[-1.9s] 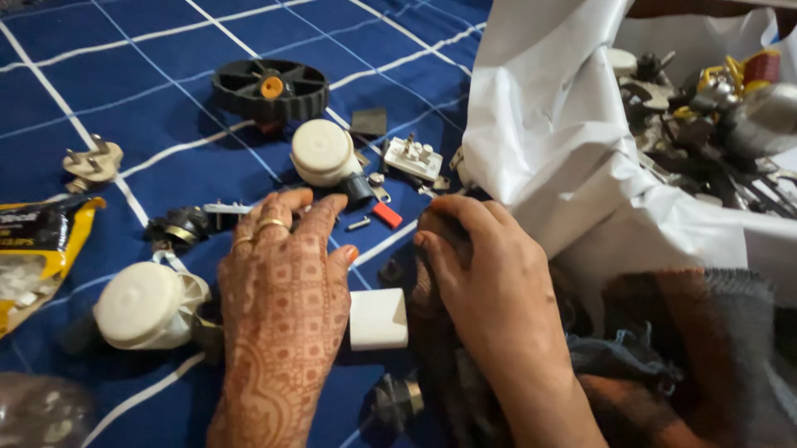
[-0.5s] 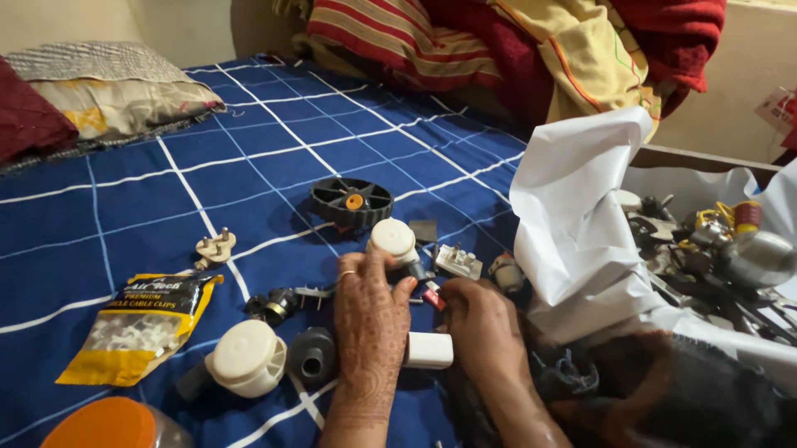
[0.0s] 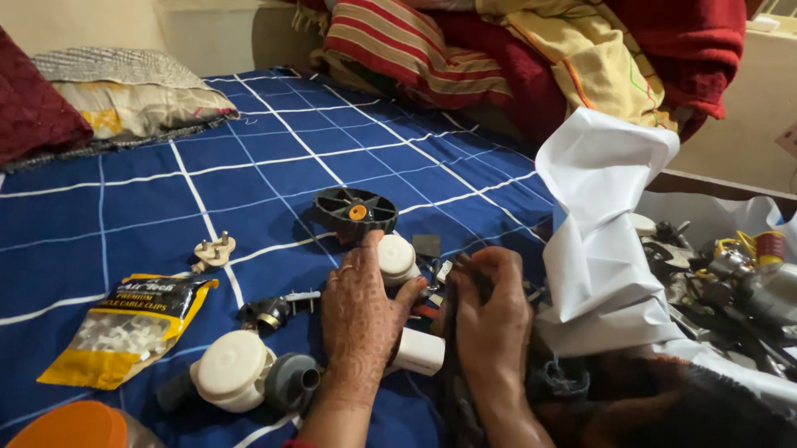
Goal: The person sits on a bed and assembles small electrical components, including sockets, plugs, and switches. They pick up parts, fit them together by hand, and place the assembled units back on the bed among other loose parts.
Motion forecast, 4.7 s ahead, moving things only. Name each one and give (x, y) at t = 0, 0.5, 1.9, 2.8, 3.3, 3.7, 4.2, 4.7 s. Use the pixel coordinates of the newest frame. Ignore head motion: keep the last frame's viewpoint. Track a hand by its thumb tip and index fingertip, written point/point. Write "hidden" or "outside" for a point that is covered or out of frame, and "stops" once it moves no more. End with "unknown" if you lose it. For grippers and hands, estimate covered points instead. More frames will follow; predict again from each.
white plastic caster wheel with grey stem: (396, 258) (414, 270) (412, 278) (401, 285) (399, 290) (424, 272) (416, 263) (424, 255)
dark plaid cloth: (610, 401) (590, 402) (607, 447) (636, 442) outside (650, 440) (629, 417) (617, 396)
left hand: (423, 281)/(375, 231) (419, 292)/(400, 257) (406, 308)/(402, 277) (398, 306)/(406, 275) (398, 306)/(407, 273) (424, 304)/(412, 272) (454, 265)/(427, 248) (436, 255)/(415, 239)
right hand: (461, 272)/(479, 256) (448, 259)/(472, 248) (439, 272)/(442, 270) (434, 272)/(435, 264) (437, 274)/(435, 264) (463, 258)/(460, 255) (458, 248)/(456, 241) (471, 242)/(467, 230)

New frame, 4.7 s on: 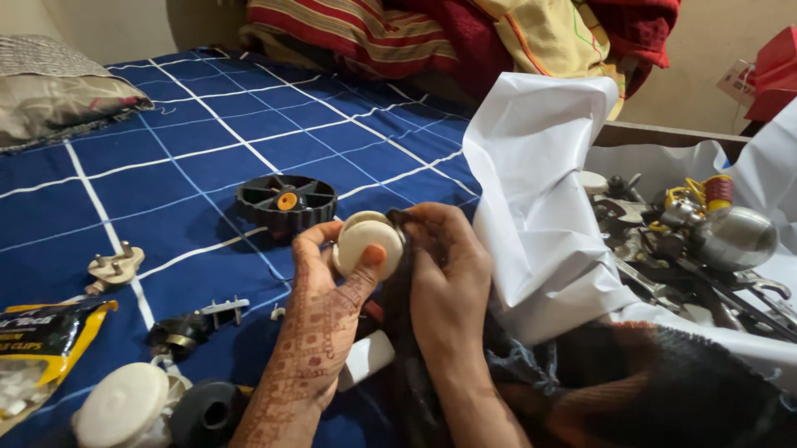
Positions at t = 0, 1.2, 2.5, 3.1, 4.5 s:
white plastic caster wheel with grey stem: (367, 246) (341, 263) (347, 265) (339, 252) (337, 253)
dark plaid cloth: (585, 386) (563, 408) (603, 441) (563, 444) outside
left hand: (374, 246)/(353, 229) (312, 239)/(346, 240) (305, 219)/(334, 256) (312, 224)/(336, 239) (309, 240)/(332, 231)
right hand: (413, 228)/(407, 214) (369, 247)/(364, 229) (375, 244)/(376, 240) (364, 245)/(360, 229) (379, 245)/(373, 247)

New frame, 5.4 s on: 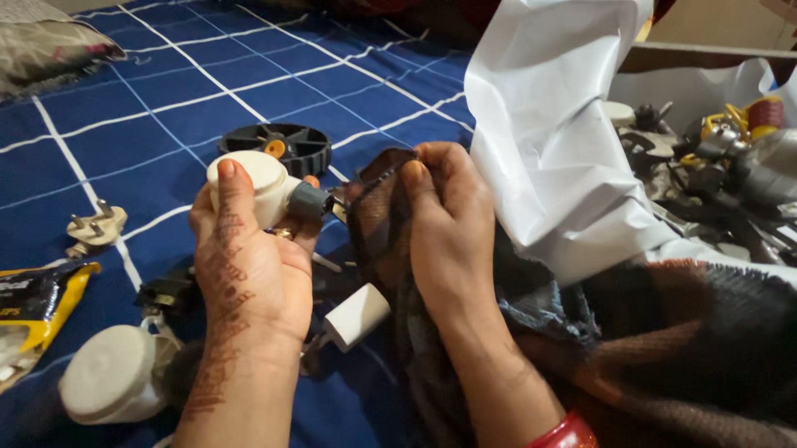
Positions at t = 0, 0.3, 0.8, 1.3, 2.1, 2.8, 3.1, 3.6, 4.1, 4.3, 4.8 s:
white plastic caster wheel with grey stem: (259, 189) (255, 185) (273, 169) (279, 175) (267, 187) (241, 227) stops
dark plaid cloth: (598, 348) (585, 341) (575, 341) (579, 339) (587, 347) stops
left hand: (221, 172)/(233, 163) (206, 168)/(234, 161) (237, 156)/(273, 142) (248, 162)/(289, 151) (238, 171)/(270, 167) (326, 171)/(268, 137) (330, 157)/(365, 185) (349, 205)/(354, 162) (283, 149)/(318, 157) (332, 170)/(336, 156) (360, 184)/(385, 175)
right hand: (409, 161)/(405, 162) (379, 164)/(382, 160) (358, 175)/(375, 156) (370, 179)/(367, 169) (455, 137)/(379, 158) (361, 171)/(349, 166) (380, 178)/(379, 299) (352, 174)/(372, 299) (388, 157)/(368, 268) (404, 177)/(337, 315) (353, 171)/(368, 283)

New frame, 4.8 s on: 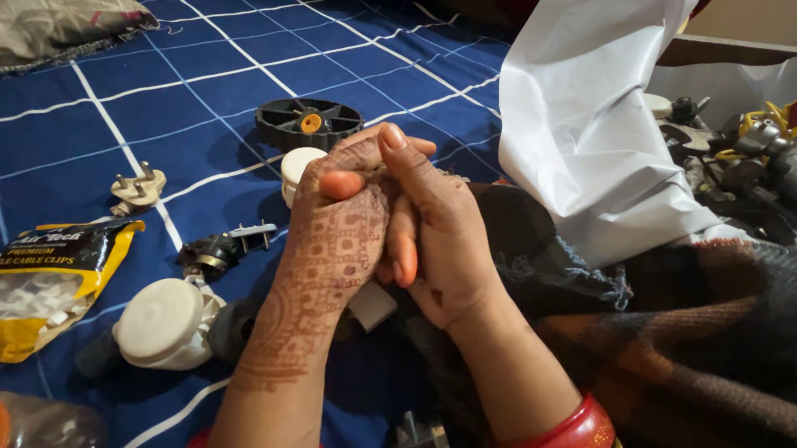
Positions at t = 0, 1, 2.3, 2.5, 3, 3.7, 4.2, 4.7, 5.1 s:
white plastic caster wheel with grey stem: (301, 174) (301, 174) (301, 174) (301, 174) (301, 174) (305, 173) (302, 172) (323, 181) (360, 175)
dark plaid cloth: (616, 324) (616, 324) (616, 324) (616, 324) (616, 324) (605, 315) (598, 318) (599, 313) (606, 324)
left hand: (408, 149)/(429, 144) (389, 170)/(405, 170) (417, 192)/(395, 118) (421, 234)/(440, 174) (418, 202)/(427, 186) (321, 219)/(316, 171) (334, 220)/(308, 147) (347, 211)/(289, 136) (406, 176)/(348, 146)
right hand: (405, 134)/(414, 242) (411, 140)/(424, 250) (424, 171)/(447, 107) (401, 171)/(451, 98) (408, 168)/(411, 144) (362, 245)/(363, 220) (409, 171)/(416, 169) (421, 156)/(426, 161) (424, 136)/(429, 146)

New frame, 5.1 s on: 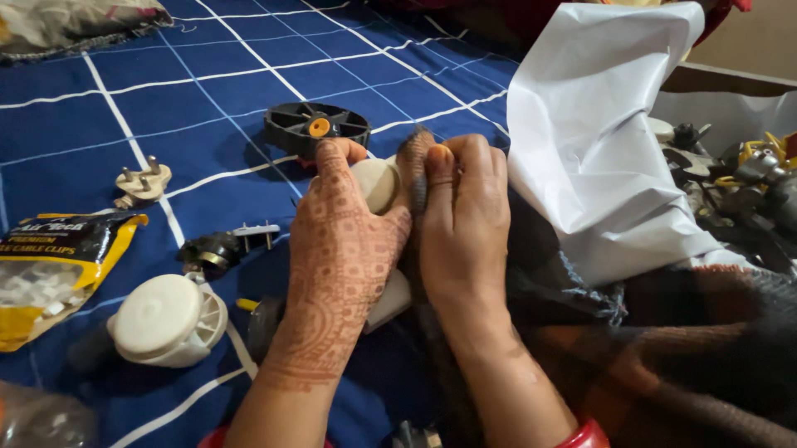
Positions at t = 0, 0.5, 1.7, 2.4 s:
white plastic caster wheel with grey stem: (376, 184) (422, 182) (353, 137) (595, 38)
dark plaid cloth: (610, 342) (615, 340) (591, 322) (665, 317)
left hand: (417, 186)/(360, 153) (417, 211)/(418, 136) (330, 119)/(342, 112) (493, 140)/(445, 79)
right hand: (437, 147)/(441, 158) (475, 146)/(447, 161) (433, 174)/(432, 107) (607, 74)/(541, 71)

